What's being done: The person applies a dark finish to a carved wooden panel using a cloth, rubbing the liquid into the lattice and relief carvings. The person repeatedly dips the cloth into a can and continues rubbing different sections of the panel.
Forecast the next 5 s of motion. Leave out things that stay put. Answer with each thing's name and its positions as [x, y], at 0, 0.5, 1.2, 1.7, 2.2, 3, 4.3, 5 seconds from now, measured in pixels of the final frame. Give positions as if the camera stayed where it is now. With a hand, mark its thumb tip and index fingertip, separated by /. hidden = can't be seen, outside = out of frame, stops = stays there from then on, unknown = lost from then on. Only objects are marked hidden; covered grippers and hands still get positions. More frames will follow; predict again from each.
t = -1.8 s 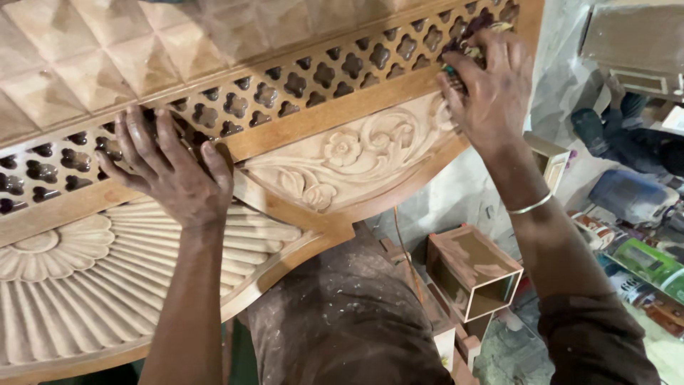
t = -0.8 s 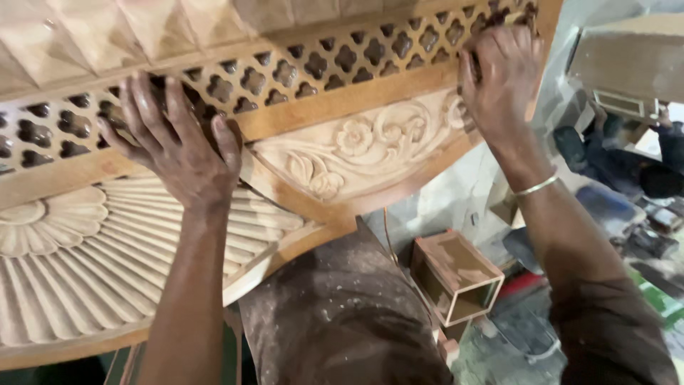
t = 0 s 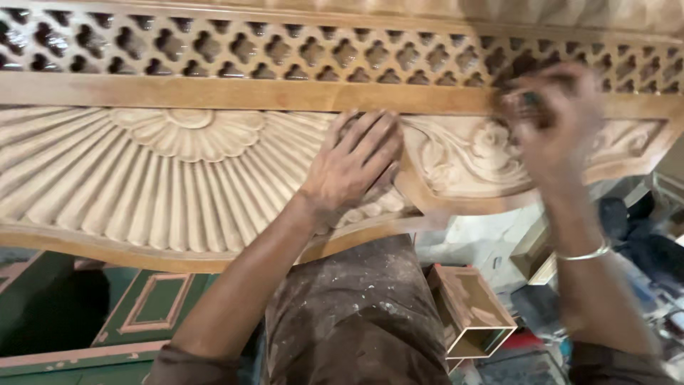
stained multicolored cloth rag: [531, 98] [354, 67] [362, 88] [393, 48] [336, 73] [337, 77] [314, 81] [305, 62]
left hand: [385, 169]/[390, 135] [148, 71]/[122, 29] [221, 55]/outside [226, 58]/[195, 5] [220, 57]/[183, 9] [224, 59]/[194, 19] [219, 66]/[192, 30] [223, 71]/[198, 26]
right hand: [519, 110]/[527, 96] [325, 87]/[330, 71] [340, 80]/[341, 68] [394, 44]/[409, 15] [330, 102]/[331, 39] [316, 94]/[320, 77] [312, 96]/[299, 55] [309, 47]/[302, 42]

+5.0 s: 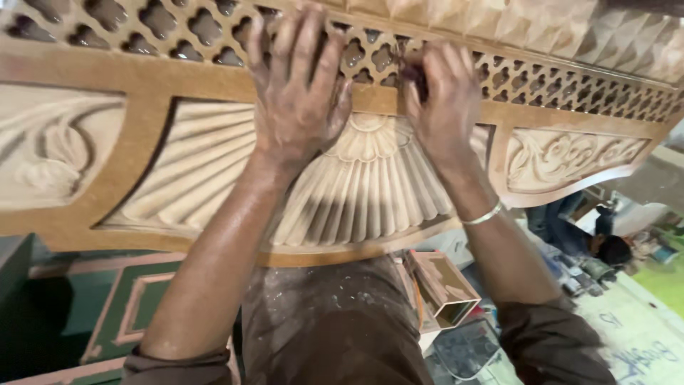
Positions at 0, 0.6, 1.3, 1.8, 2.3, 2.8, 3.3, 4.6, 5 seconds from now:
stained multicolored cloth rag: [419, 75] [440, 85] [401, 65] [458, 50] [429, 46] [421, 51] [428, 45] [486, 65] [461, 66]
left hand: [342, 80]/[333, 32] [280, 52]/[279, 7] [283, 53]/[279, 5] [283, 52]/[278, 5] [282, 54]/[279, 6] [283, 49]/[278, 5] [284, 51]/[276, 4] [269, 55]/outside [276, 52]/outside
right hand: [425, 60]/[423, 56] [419, 81]/[429, 67] [399, 47]/[397, 48] [453, 48]/[452, 25] [420, 34]/[425, 34] [403, 35]/[415, 28] [426, 25]/[421, 26] [489, 65]/[503, 34] [441, 77]/[461, 53]

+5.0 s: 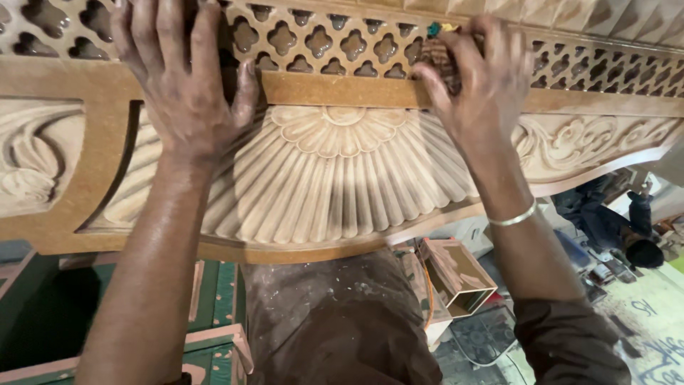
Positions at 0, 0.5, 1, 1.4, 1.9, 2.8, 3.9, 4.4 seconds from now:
stained multicolored cloth rag: [449, 58] [454, 56] [444, 58] [441, 54] [438, 51] [380, 61] [361, 39] [360, 32]
left hand: [247, 61]/[211, 6] [246, 66]/outside [249, 66]/[212, 0] [250, 68]/outside [223, 68]/[190, 3] [225, 86]/[203, 42] [246, 84]/[230, 27] [248, 87]/[232, 32]
right hand: [427, 71]/[448, 43] [445, 54]/[454, 48] [445, 56]/[445, 36] [449, 35]/[441, 34] [460, 40]/[454, 15] [363, 64]/[363, 30] [349, 28]/[364, 18] [359, 25]/[349, 7]

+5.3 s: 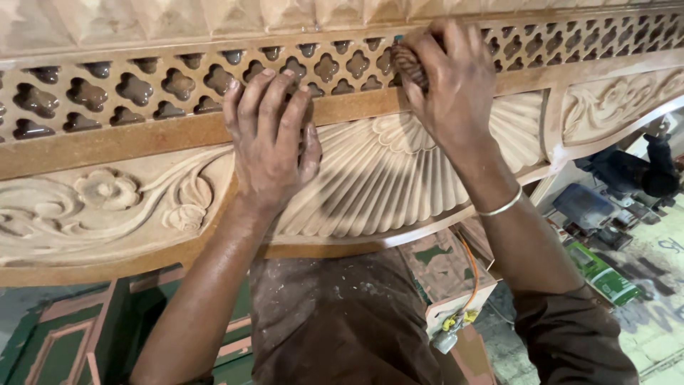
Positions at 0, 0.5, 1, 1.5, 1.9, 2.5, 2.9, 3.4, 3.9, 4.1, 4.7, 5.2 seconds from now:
stained multicolored cloth rag: [413, 64] [420, 67] [418, 70] [475, 44] [375, 75] [402, 81] [116, 114] [387, 95] [398, 86] [397, 87] [401, 85] [408, 79]
left hand: [309, 123]/[302, 90] [308, 124]/[299, 86] [307, 124]/[297, 87] [302, 131]/[285, 94] [306, 131]/[282, 93] [232, 139]/[186, 115] [56, 159]/outside [73, 151]/outside [151, 143]/[88, 118] [240, 123]/[200, 90] [285, 125]/[264, 84] [281, 124]/[258, 86]
right hand: [413, 62]/[416, 48] [404, 53]/[419, 47] [414, 59]/[414, 49] [475, 52]/[493, 10] [397, 81]/[361, 52] [410, 98]/[402, 52] [129, 126]/[84, 93] [390, 112]/[381, 71] [387, 80]/[392, 64] [384, 85]/[394, 72] [396, 88]/[395, 60] [402, 69]/[395, 57]

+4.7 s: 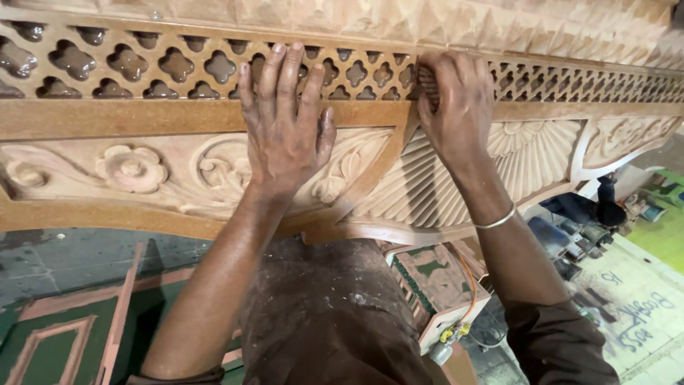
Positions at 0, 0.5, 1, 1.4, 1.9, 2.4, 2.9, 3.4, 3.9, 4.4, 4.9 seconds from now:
stained multicolored cloth rag: [432, 86] [438, 80] [448, 78] [440, 67] [457, 77] [248, 94] [265, 105] [273, 100] [280, 99] [274, 104] [220, 125]
left hand: [326, 111]/[317, 67] [323, 109]/[312, 67] [304, 104]/[293, 56] [298, 100]/[283, 53] [302, 104]/[292, 67] [195, 158]/[178, 141] [103, 114]/[60, 77] [91, 113]/[48, 70] [103, 109]/[59, 67] [87, 125]/[39, 88] [73, 135]/[11, 96]
right hand: [425, 88]/[430, 62] [431, 73]/[429, 59] [457, 56]/[448, 41] [446, 86]/[448, 40] [466, 83]/[457, 50] [273, 109]/[242, 66] [264, 95]/[257, 84] [287, 90]/[265, 74] [301, 122]/[269, 102] [280, 112]/[261, 94] [214, 128]/[200, 110]

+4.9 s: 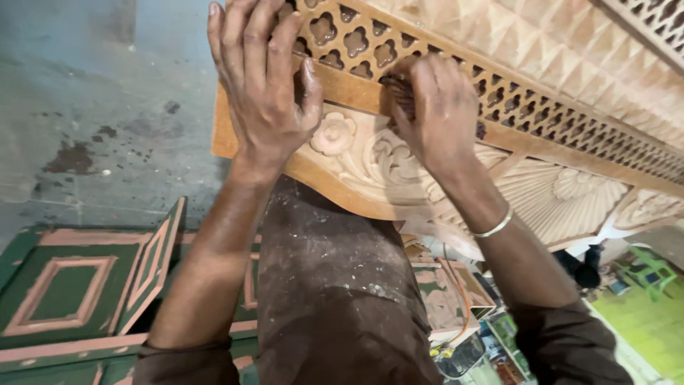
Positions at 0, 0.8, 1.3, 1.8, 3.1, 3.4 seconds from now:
stained multicolored cloth rag: [406, 96] [384, 99] [425, 81] [377, 58] [393, 71] [389, 57]
left hand: [301, 67]/[294, 17] [303, 64]/[292, 19] [302, 68]/[291, 25] [305, 78]/[287, 30] [310, 83]/[293, 38] [308, 85]/[295, 39]
right hand: [394, 98]/[400, 78] [389, 95]/[385, 74] [425, 67]/[413, 45] [375, 50]/[374, 28] [397, 65]/[385, 51] [394, 57]/[381, 46]

